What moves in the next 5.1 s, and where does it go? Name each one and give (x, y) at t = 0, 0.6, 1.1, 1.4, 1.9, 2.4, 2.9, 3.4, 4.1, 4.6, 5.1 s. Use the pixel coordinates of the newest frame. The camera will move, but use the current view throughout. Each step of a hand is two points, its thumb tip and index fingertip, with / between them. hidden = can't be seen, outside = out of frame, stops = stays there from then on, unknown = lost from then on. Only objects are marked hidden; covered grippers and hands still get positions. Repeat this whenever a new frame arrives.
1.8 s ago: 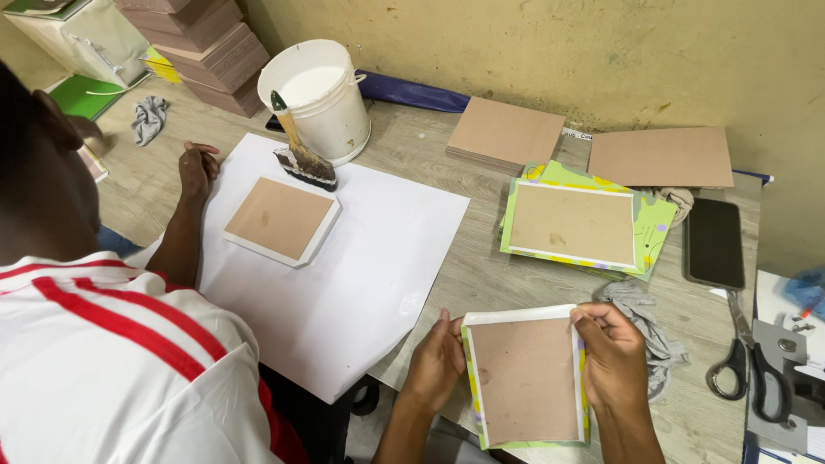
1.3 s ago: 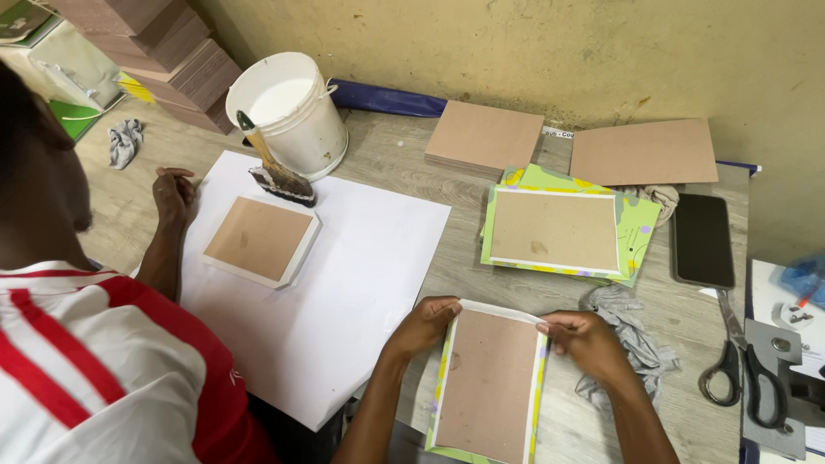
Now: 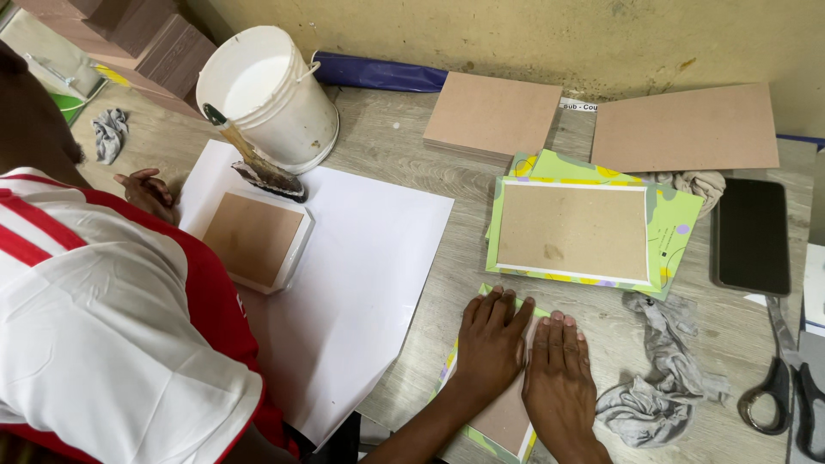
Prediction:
cardboard panel with green patterned cover: (500, 387) (503, 393) (506, 384) (507, 381) (505, 378) (512, 366) (498, 373) (494, 383) (497, 393) stops
crumpled grey rag: (661, 378) (661, 378) (661, 378) (661, 378) (661, 378) (661, 378) (620, 297) (597, 313) (602, 322) (691, 394) (686, 412)
left hand: (518, 328)/(529, 301) (519, 334)/(533, 310) (521, 336)/(533, 309) (526, 333)/(535, 309) (529, 331)/(532, 313) (519, 330)/(540, 310) (505, 334)/(516, 332) (494, 336)/(508, 337) (495, 345)/(506, 345) (462, 334)/(480, 325) (444, 425)/(427, 387)
right hand: (539, 356)/(543, 322) (527, 362)/(545, 330) (526, 363)/(543, 330) (525, 361)/(539, 329) (523, 364)/(536, 331) (582, 431)/(580, 425) (514, 303)/(506, 309) (505, 300)/(507, 311) (507, 297)/(505, 308) (621, 366)/(606, 360) (553, 353)/(566, 338)

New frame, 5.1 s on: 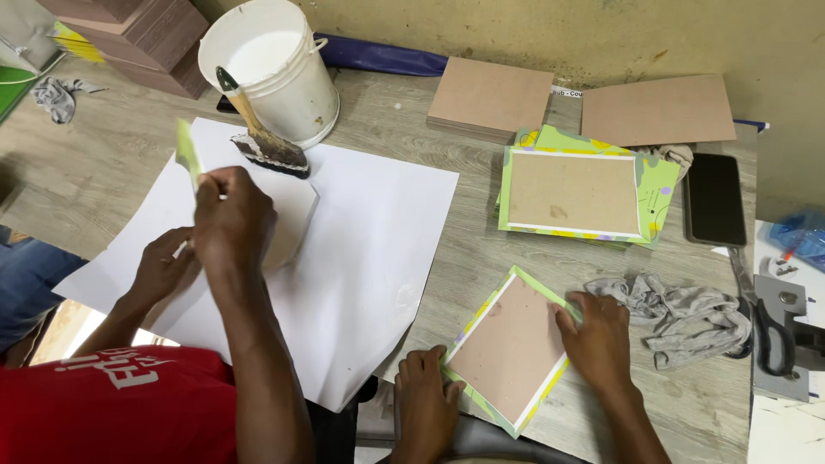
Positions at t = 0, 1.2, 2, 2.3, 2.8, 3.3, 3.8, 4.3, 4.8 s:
cardboard panel with green patterned cover: (512, 351) (564, 326) (575, 362) (575, 381) (551, 393) (590, 273) (573, 203) (564, 294) (544, 321)
left hand: (460, 385)/(444, 350) (471, 350)/(505, 374) (494, 375)/(488, 401) (481, 354)/(485, 370) (467, 316)/(466, 348) (482, 277)/(506, 250) (506, 231)/(505, 229) (491, 308)/(497, 282) (487, 309)/(486, 296)
right hand: (561, 310)/(570, 297) (631, 361)/(629, 389) (672, 328)/(656, 325) (654, 330)/(646, 316) (628, 340)/(628, 359) (694, 314)/(688, 295) (642, 267)/(652, 248) (631, 303)/(655, 277) (604, 319)/(598, 307)

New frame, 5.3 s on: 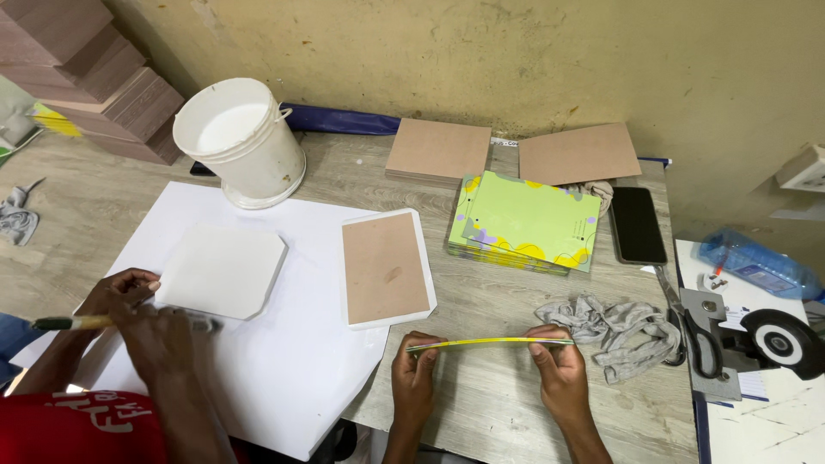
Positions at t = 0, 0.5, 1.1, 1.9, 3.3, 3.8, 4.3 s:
cardboard panel with green patterned cover: (490, 343) (483, 341) (532, 226) (510, 323) (518, 224) stops
left hand: (433, 344)/(437, 343) (428, 342)/(429, 348) (491, 203)/(472, 197) (460, 313)/(455, 296) (473, 210)/(451, 203) (438, 243)/(431, 237) (328, 318)/(326, 310)
right hand: (535, 340)/(533, 336) (530, 334)/(538, 326) (578, 227)/(603, 220) (549, 323)/(566, 296) (553, 225)/(580, 222) (587, 250)/(596, 245) (584, 340)/(573, 341)

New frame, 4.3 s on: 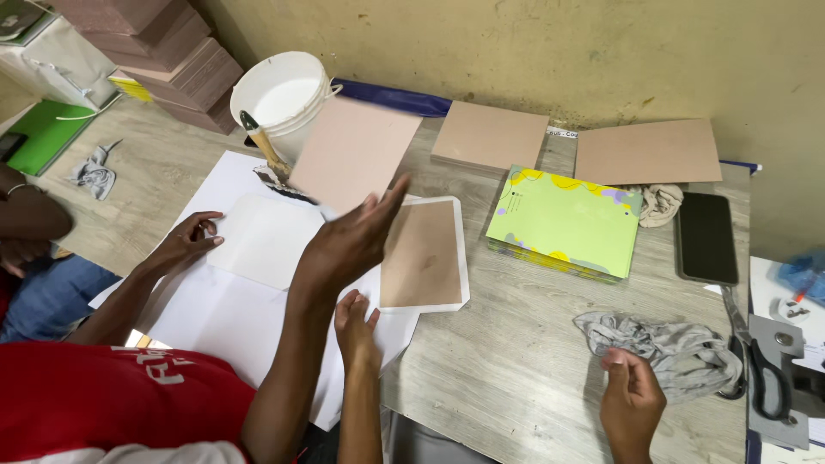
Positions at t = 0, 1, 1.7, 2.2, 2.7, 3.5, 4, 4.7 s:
cardboard panel with white-edged green cover: (421, 254) (509, 423) (524, 364) (526, 367) (523, 374) (522, 372) (517, 391) (515, 382)
crumpled grey rag: (664, 352) (664, 352) (664, 352) (664, 352) (620, 330) (692, 357) (656, 354) (642, 341)
left hand: (357, 301)/(356, 292) (428, 368)/(449, 352) (492, 314)/(496, 297) (544, 355)/(548, 316) (544, 364)/(549, 337) (545, 362)/(545, 324) (542, 382)/(525, 330) (528, 362)/(506, 332)
right hand: (622, 358)/(610, 357) (561, 410)/(548, 402) (557, 357)/(570, 323) (599, 386)/(613, 362) (555, 327)/(543, 327) (660, 377)/(645, 379) (576, 360)/(561, 364) (539, 335)/(529, 337)

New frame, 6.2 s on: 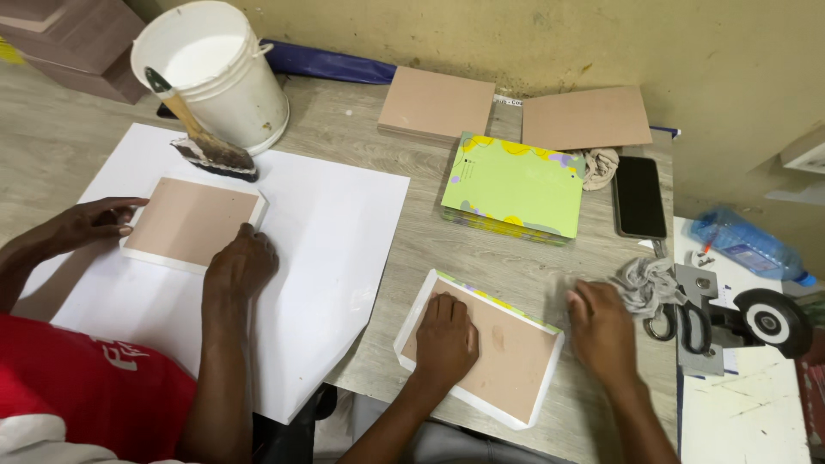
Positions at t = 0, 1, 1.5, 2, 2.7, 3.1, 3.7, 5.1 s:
cardboard panel with white-edged green cover: (483, 349) (458, 352) (485, 369) (484, 341) (476, 359) (475, 360) (480, 363) (486, 364)
crumpled grey rag: (641, 286) (631, 290) (631, 290) (631, 290) (628, 284) (618, 285) (623, 285) (599, 295)
left hand: (464, 321)/(461, 312) (431, 324)/(436, 332) (442, 328)/(451, 306) (463, 310)/(467, 277) (505, 345)/(516, 336) (504, 345)/(503, 311) (515, 353)/(498, 309) (458, 340)/(467, 328)
right hand: (569, 298)/(564, 289) (508, 374)/(516, 390) (515, 344)/(515, 324) (507, 330)/(527, 304) (539, 333)/(533, 340) (535, 333)/(537, 345) (537, 351)/(527, 332) (488, 312)/(478, 306)

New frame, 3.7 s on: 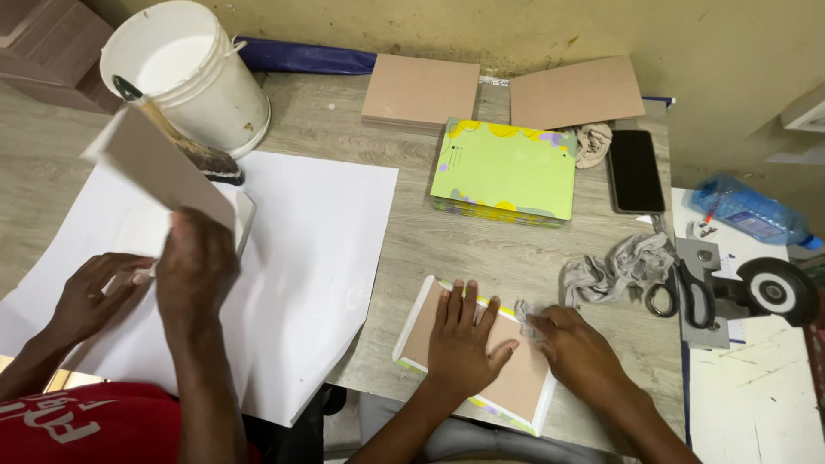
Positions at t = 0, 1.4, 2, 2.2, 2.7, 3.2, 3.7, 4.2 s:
cardboard panel with white-edged green cover: (480, 354) (487, 355) (488, 360) (490, 359) (491, 362) (544, 397) (563, 400) (541, 411)
crumpled grey rag: (621, 267) (597, 279) (636, 299) (647, 281) (634, 293) stops
left hand: (515, 342)/(495, 299) (457, 332)/(465, 320) (456, 333)/(460, 325) (456, 331)/(461, 324) (446, 321)/(438, 299) (458, 331)/(464, 337) (484, 340)/(489, 334) (482, 344)/(481, 360)
right hand: (538, 338)/(527, 319) (487, 302)/(476, 297) (589, 350)/(585, 361) (574, 297)/(580, 300) (449, 281)/(454, 294) (477, 335)/(468, 333) (501, 337)/(490, 338) (488, 359)/(491, 364)

